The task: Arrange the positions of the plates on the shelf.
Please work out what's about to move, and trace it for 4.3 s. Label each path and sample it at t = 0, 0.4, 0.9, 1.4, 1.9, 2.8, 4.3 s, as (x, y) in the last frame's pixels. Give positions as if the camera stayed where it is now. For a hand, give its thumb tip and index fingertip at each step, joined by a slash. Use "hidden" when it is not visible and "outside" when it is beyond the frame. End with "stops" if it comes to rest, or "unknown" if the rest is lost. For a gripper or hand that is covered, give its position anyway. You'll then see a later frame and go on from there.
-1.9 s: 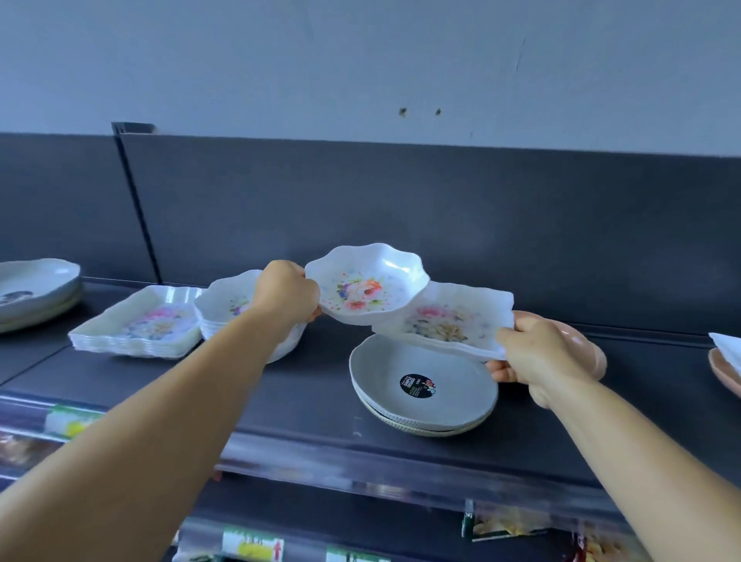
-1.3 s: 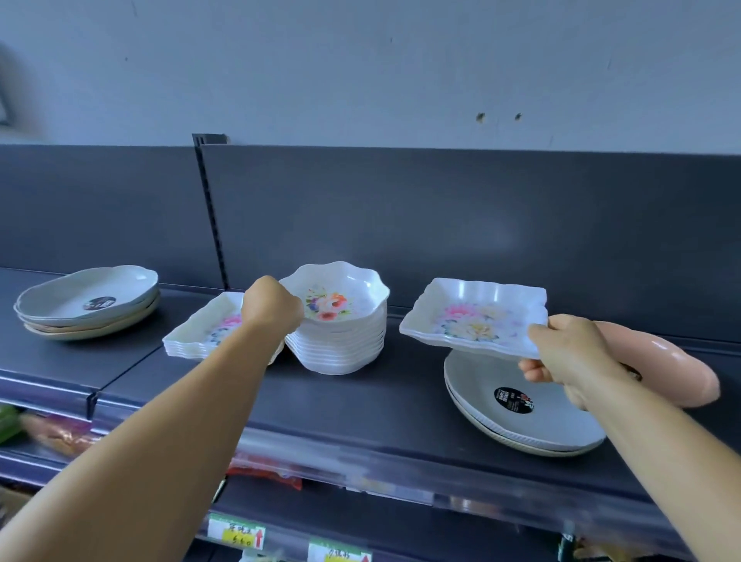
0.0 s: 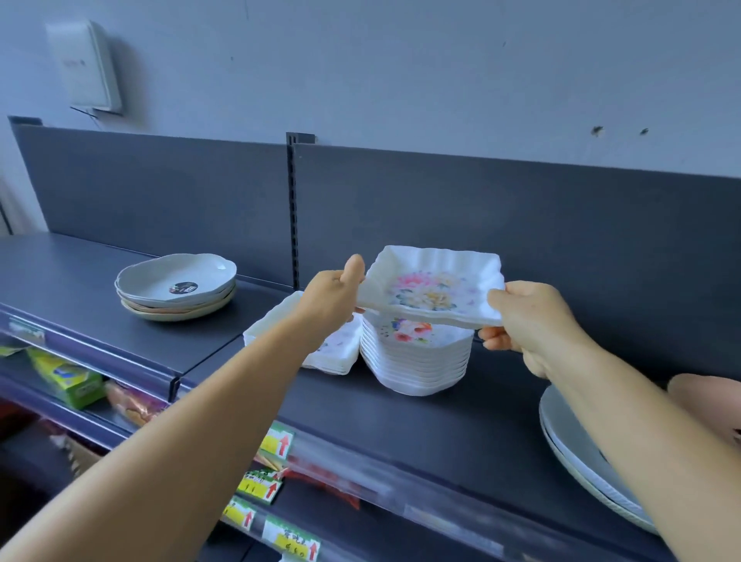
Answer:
white square floral plate: (432, 286) (329, 283) (326, 317) (329, 320) (312, 313) (312, 313) hidden
pink scalloped plate: (709, 406) (709, 406) (709, 406) (709, 406) (709, 406) (709, 406) outside
small stack of grey and green plates: (585, 458) (585, 458) (585, 458) (585, 458) (585, 458) (644, 464) outside
left hand: (360, 264)/(364, 299) (233, 291)/(238, 286) (237, 321)/(237, 318) (248, 320)/(254, 323) (315, 309)/(321, 306) (591, 419)/(573, 409) (677, 399)/(684, 411)
right hand: (497, 302)/(478, 306) (353, 290)/(353, 303) (324, 331)/(338, 330) (324, 351)/(339, 347) (355, 341)/(369, 327) outside outside

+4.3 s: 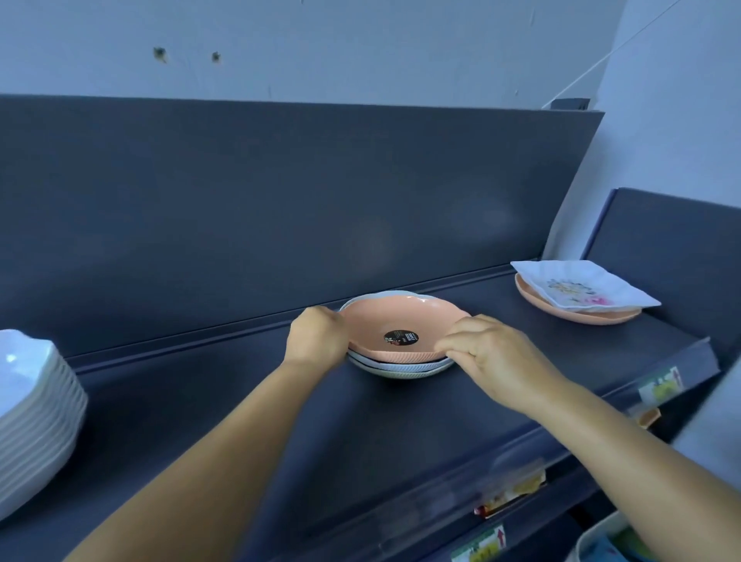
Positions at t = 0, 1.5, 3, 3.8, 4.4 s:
white square floral plate: (581, 286) (600, 278) (491, 238) (441, 276) (391, 279)
pink scalloped plate: (402, 326) (439, 310) (439, 310) hidden hidden
pink scalloped plate: (575, 312) (597, 315) (524, 279) (459, 313) (431, 291)
small stack of grey and green plates: (399, 366) (519, 321) (519, 321) (492, 340) (469, 334)
left hand: (330, 330)/(337, 339) (556, 288)/(547, 296) (413, 259)/(414, 265) (357, 303)/(372, 304) (290, 320)/(313, 318)
right hand: (448, 351)/(436, 353) (638, 300)/(642, 304) (582, 277)/(563, 264) (498, 300)/(492, 307) (471, 292)/(455, 289)

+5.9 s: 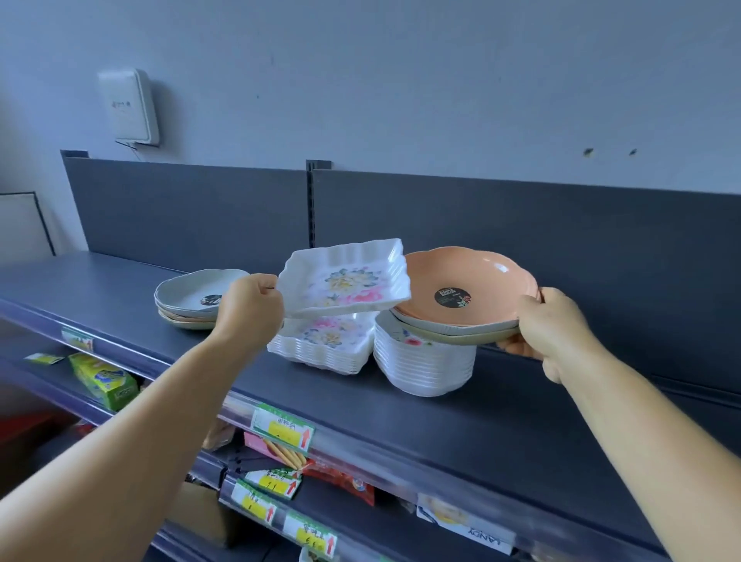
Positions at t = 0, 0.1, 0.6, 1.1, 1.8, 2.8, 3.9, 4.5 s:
white square floral plate: (344, 280) (328, 284) (298, 307) (331, 324) (338, 330) stops
pink scalloped plate: (463, 287) (454, 284) (405, 273) (381, 280) (292, 266) (203, 277) (204, 279) (209, 284)
small stack of grey and green plates: (457, 331) (445, 325) (377, 307) (336, 310) (279, 301) (190, 307) (188, 309) (195, 312)
stack of grey, pink and green plates: (195, 298) (195, 298) (195, 298) (195, 298) (195, 298) (195, 298) (195, 298) (187, 321)
left hand: (260, 307)/(286, 294) (243, 310)/(268, 309) (225, 312)/(232, 310) (265, 318)/(271, 322) (239, 259)/(231, 276) (156, 274)/(157, 284) (170, 270)/(165, 274) (166, 272)/(181, 284)
right hand: (529, 301)/(517, 295) (516, 299)/(507, 293) (456, 297)/(450, 291) (423, 308)/(422, 301) (343, 284)/(340, 274) (236, 289)/(245, 288) (241, 279)/(240, 288) (246, 282)/(246, 288)

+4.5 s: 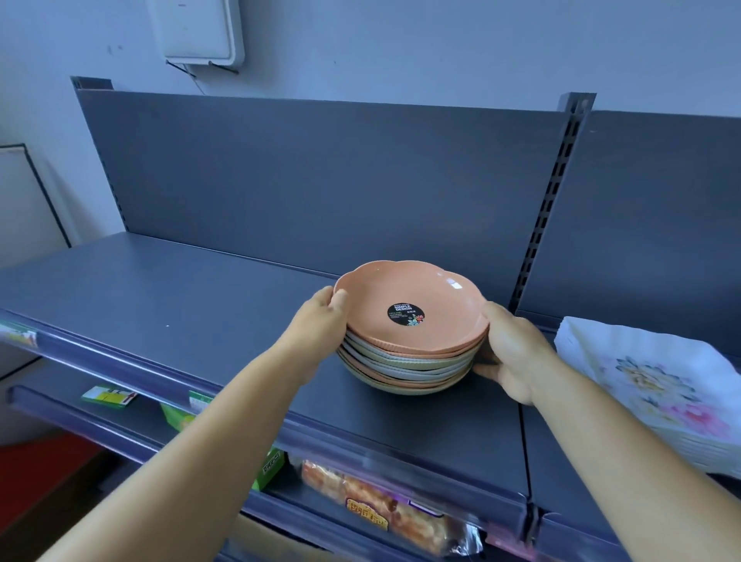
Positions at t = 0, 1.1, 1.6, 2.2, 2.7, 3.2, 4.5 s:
pink scalloped plate: (410, 306) (305, 284) (191, 265) (142, 250) (143, 244) (153, 234) (128, 222)
small stack of grey and green plates: (410, 359) (309, 343) (164, 314) (119, 288) (106, 275) (108, 262) (98, 253)
stack of grey, pink and green plates: (408, 378) (310, 360) (166, 331) (129, 304) (120, 295) (128, 281) (126, 270)
left hand: (341, 290)/(357, 305) (209, 285)/(228, 270) (52, 254)/(76, 241) (10, 239)/(33, 226) (19, 232)/(48, 219) (45, 218)/(72, 212) (220, 290)/(234, 274)
right hand: (478, 305)/(460, 309) (364, 272)/(352, 269) (216, 246)/(213, 246) (156, 238)/(155, 234) (129, 236)/(139, 228) (132, 227)/(146, 222) (252, 298)/(291, 277)

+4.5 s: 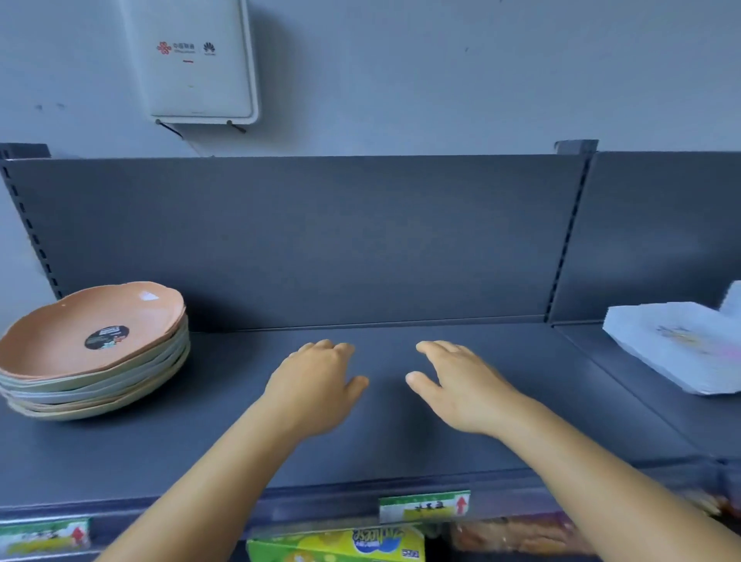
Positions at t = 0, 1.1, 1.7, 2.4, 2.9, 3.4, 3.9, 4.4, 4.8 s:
white square floral plate: (681, 336) (681, 336) (672, 339) (595, 343) (431, 348) (313, 357) (282, 350) stops
stack of square floral plates: (678, 349) (678, 349) (673, 354) (596, 359) (433, 366) (313, 375) (283, 367) stops
left hand: (366, 369)/(351, 347) (699, 351)/(667, 359) (638, 342)/(641, 351) (560, 368)/(563, 380) (373, 379)/(378, 394) (233, 387)/(242, 396) (200, 370)/(221, 381) (280, 366)/(276, 368) (467, 383)/(454, 365)
right hand: (408, 366)/(416, 334) outside outside (696, 352)/(707, 366) (518, 359)/(520, 373) (382, 368)/(367, 379) (335, 363)/(323, 367) (364, 375)/(366, 367) (525, 395)/(514, 355)

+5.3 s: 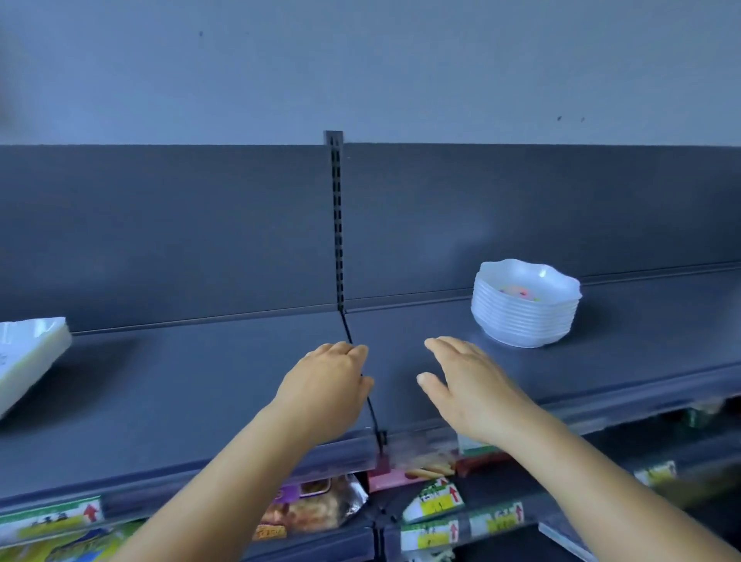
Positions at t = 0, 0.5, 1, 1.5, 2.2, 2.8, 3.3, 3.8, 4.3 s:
white scalloped floral bowl: (528, 283) (528, 283) (523, 286) (514, 282) (390, 282) (215, 312) (169, 324) (153, 324) (140, 317)
stack of white scalloped bowls: (526, 304) (526, 304) (522, 306) (515, 300) (395, 303) (220, 338) (172, 348) (159, 347) (144, 341)
left hand: (367, 364)/(363, 348) (487, 319)/(467, 319) (507, 284)/(496, 297) (497, 286)/(497, 300) (356, 301)/(366, 317) (140, 335)/(178, 340) (89, 341)/(131, 357) (151, 371)/(117, 330) (96, 388)/(50, 314)
right hand: (420, 365)/(424, 329) (561, 323)/(562, 309) (569, 281)/(563, 289) (559, 275)/(543, 282) (437, 278)/(420, 284) (258, 313)/(244, 317) (194, 329)/(195, 329) (156, 379)/(197, 301) (154, 381)/(162, 301)

